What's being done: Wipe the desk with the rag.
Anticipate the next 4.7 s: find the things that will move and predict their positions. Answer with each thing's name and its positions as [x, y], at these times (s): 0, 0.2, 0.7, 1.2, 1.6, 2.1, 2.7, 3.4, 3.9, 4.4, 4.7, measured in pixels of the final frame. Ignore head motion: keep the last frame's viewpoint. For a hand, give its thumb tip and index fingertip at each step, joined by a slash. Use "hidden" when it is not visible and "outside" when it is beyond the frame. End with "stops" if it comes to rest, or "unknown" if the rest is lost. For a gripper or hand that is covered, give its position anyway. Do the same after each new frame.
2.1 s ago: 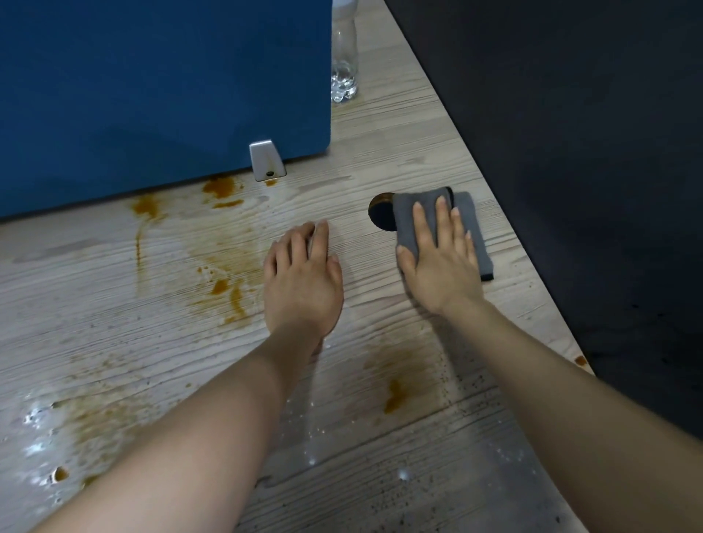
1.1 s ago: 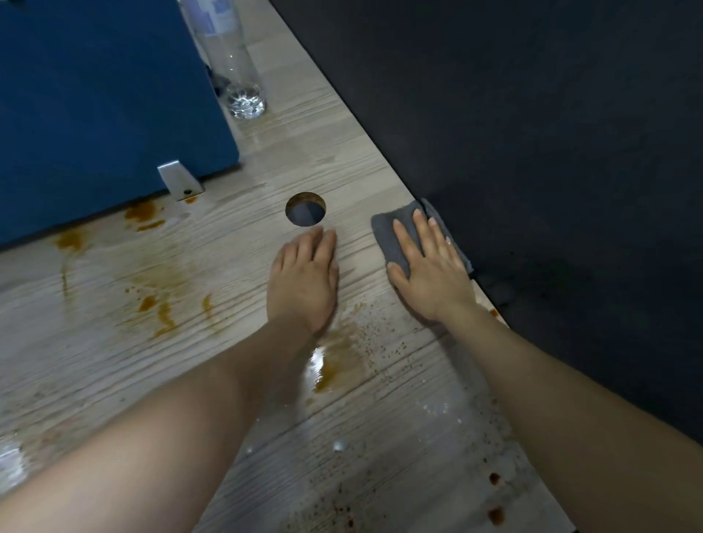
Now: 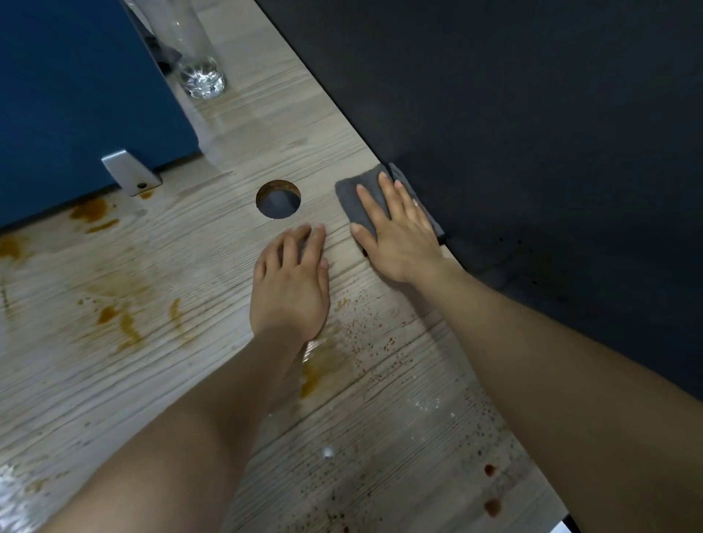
gray folded rag: [388, 208] [406, 231] [413, 242] [400, 224] [375, 247] [327, 277] [302, 258] [231, 235] [219, 212] [220, 241] [228, 277]
left hand: [321, 258]/[314, 223] [320, 257]/[315, 224] [322, 257]/[316, 225] [322, 255]/[316, 223] [254, 307]/[249, 276] [229, 345]/[223, 305] [225, 347]/[221, 303] [169, 352]/[159, 311] stops
right hand: [356, 222]/[364, 181] [377, 249]/[382, 205] [378, 257]/[389, 213] [366, 235]/[375, 193] [338, 261]/[346, 216] [294, 299]/[291, 253] [267, 278]/[267, 231] [196, 260]/[195, 212] [181, 232]/[181, 188] [185, 264]/[182, 219] [191, 303]/[191, 252]

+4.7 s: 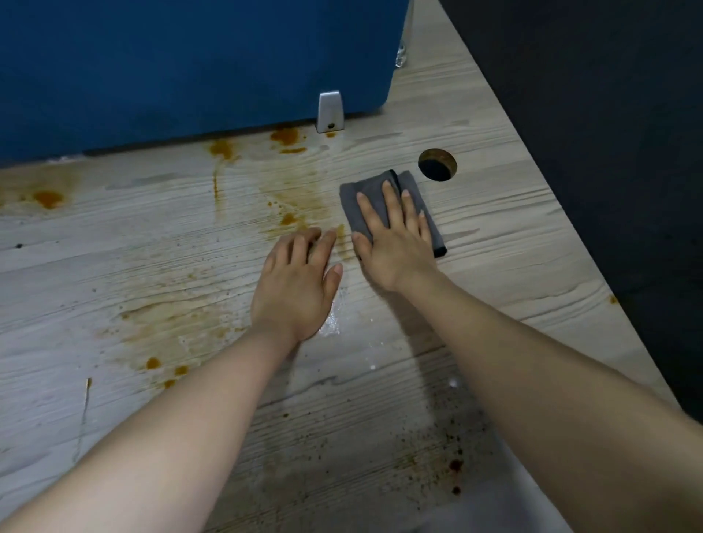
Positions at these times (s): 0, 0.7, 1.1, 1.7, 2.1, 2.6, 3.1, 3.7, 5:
gray folded rag: [391, 215] [499, 295] [485, 319] [499, 317] [511, 314] [569, 333] [579, 276] [577, 266] outside
left hand: [335, 262]/[326, 226] [376, 306]/[380, 270] [376, 307]/[381, 268] [377, 306]/[382, 267] [377, 307]/[380, 268] [494, 309]/[494, 277] [504, 302]/[500, 269] [505, 301]/[504, 267] [544, 287]/[553, 255]
right hand: [357, 228]/[365, 187] [462, 300]/[476, 259] [445, 329]/[460, 283] [459, 322]/[474, 280] [473, 314]/[490, 274] [533, 340]/[542, 297] [550, 276]/[553, 240] [555, 269]/[558, 231] outside

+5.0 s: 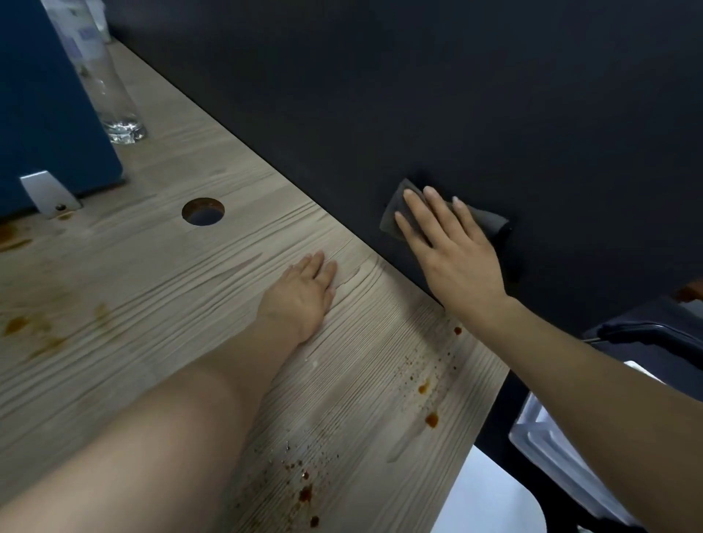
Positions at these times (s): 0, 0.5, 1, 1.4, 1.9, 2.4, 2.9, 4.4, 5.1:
gray folded rag: [437, 217] [392, 231] [434, 201] [392, 192] [424, 268] [388, 238] [377, 233] [511, 276] [453, 287]
left hand: [333, 279]/[331, 251] [335, 277]/[334, 246] [329, 275]/[331, 250] [326, 283]/[331, 249] [326, 283]/[331, 250] [329, 283]/[332, 250] [333, 278]/[334, 249] [373, 323]/[377, 291] [376, 326]/[378, 290]
right hand: [430, 245]/[409, 210] [383, 259]/[352, 224] [437, 233]/[408, 182] [391, 228]/[367, 176] [419, 290]/[388, 254] [374, 260]/[350, 228] [362, 254]/[342, 224] [518, 318]/[483, 273] [440, 313]/[418, 275]

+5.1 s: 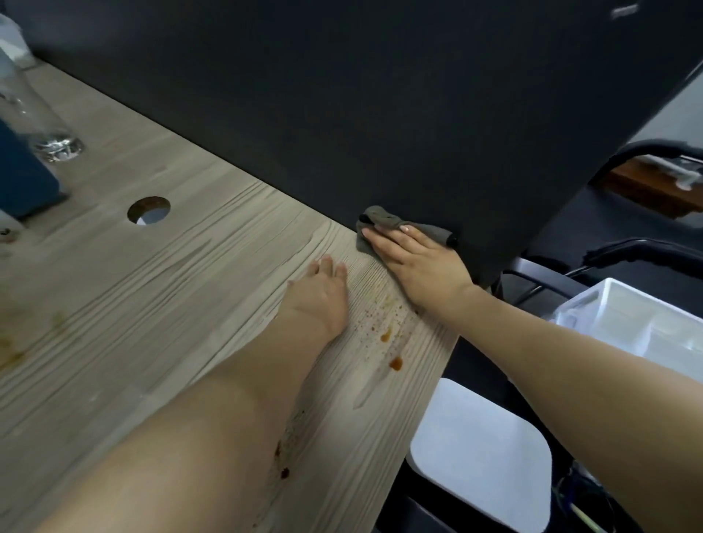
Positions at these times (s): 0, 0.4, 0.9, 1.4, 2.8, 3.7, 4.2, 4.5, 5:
gray folded rag: [401, 234] [425, 252] [408, 242] [473, 288] [386, 271] [338, 242] [404, 299] [405, 290] [414, 294]
left hand: [336, 288]/[336, 254] [332, 286]/[334, 253] [342, 282]/[339, 253] [340, 283]/[337, 255] [294, 291]/[297, 258] [293, 291]/[296, 257] [334, 344]/[315, 306] [330, 353]/[313, 313] [329, 356]/[313, 315]
right hand: [394, 262]/[364, 229] [417, 281]/[394, 254] [397, 267]/[376, 234] [468, 312]/[433, 274] [354, 283]/[358, 245] [312, 258]/[304, 225] [397, 331]/[367, 288] [379, 312]/[368, 275] [393, 321]/[382, 281]

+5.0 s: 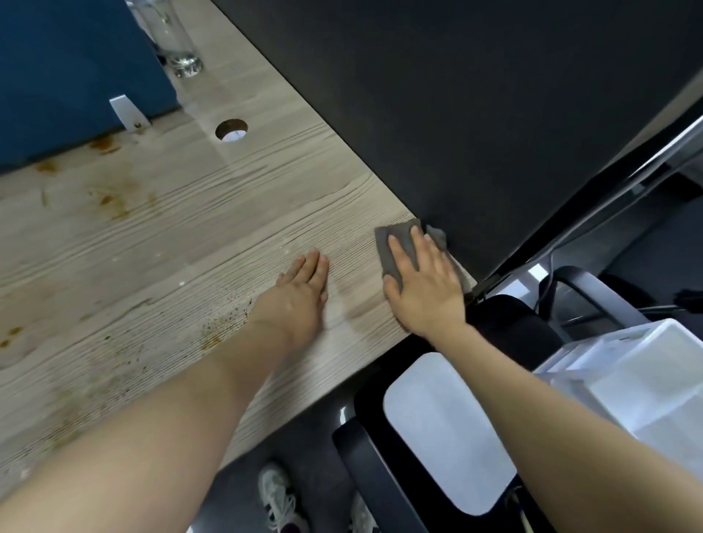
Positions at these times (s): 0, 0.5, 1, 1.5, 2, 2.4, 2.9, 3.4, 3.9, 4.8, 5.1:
gray folded rag: [417, 259] [415, 258] [360, 249] [329, 237] [315, 228] [284, 236] [268, 238] [293, 247] [300, 291] [297, 353] [330, 336]
left hand: [321, 285]/[322, 249] [321, 284]/[322, 248] [222, 297]/[219, 266] [221, 300]/[220, 267] [220, 300]/[220, 265] [219, 300]/[218, 263] [219, 299]/[218, 264] [220, 299]/[219, 264] [216, 307]/[219, 280] [215, 394]/[208, 350] [214, 397]/[208, 350]
right hand: [387, 276]/[394, 239] [383, 272]/[393, 234] [327, 261]/[331, 222] [297, 249]/[299, 214] [287, 242]/[285, 209] [261, 254]/[252, 219] [248, 255]/[233, 222] [273, 264]/[260, 230] [271, 307]/[264, 268] [260, 376]/[268, 322] [288, 348]/[302, 299]

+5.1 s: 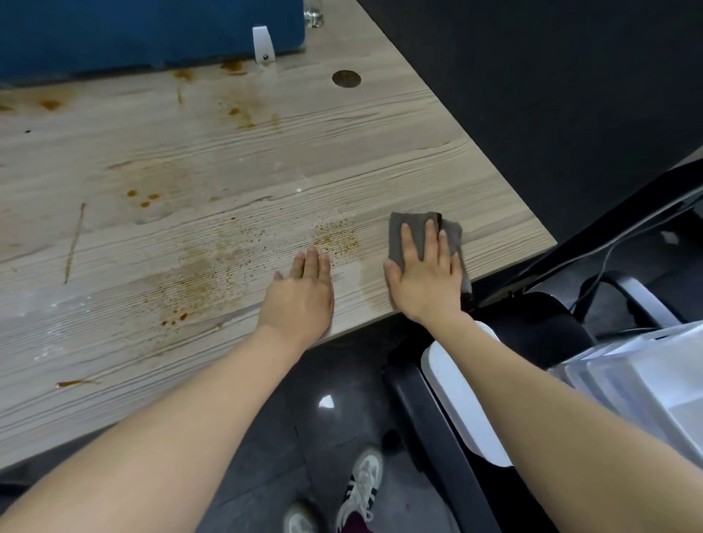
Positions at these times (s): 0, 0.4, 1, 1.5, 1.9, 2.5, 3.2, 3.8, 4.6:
gray folded rag: [428, 255] [431, 244] [392, 248] [358, 223] [338, 250] [330, 238] [354, 219] [329, 223] [314, 122]
left hand: [323, 282]/[321, 244] [324, 281]/[322, 243] [326, 275]/[326, 241] [294, 273]/[280, 226] [295, 273]/[280, 227] [294, 272]/[280, 225] [294, 273]/[280, 227] [271, 226]/[261, 233] [248, 159]/[243, 136]
right hand: [390, 258]/[408, 220] [399, 243]/[415, 211] [362, 249]/[373, 215] [324, 229]/[333, 194] [306, 269]/[305, 230] [303, 256]/[299, 218] [325, 231]/[329, 196] [301, 236]/[299, 198] [291, 131]/[288, 106]

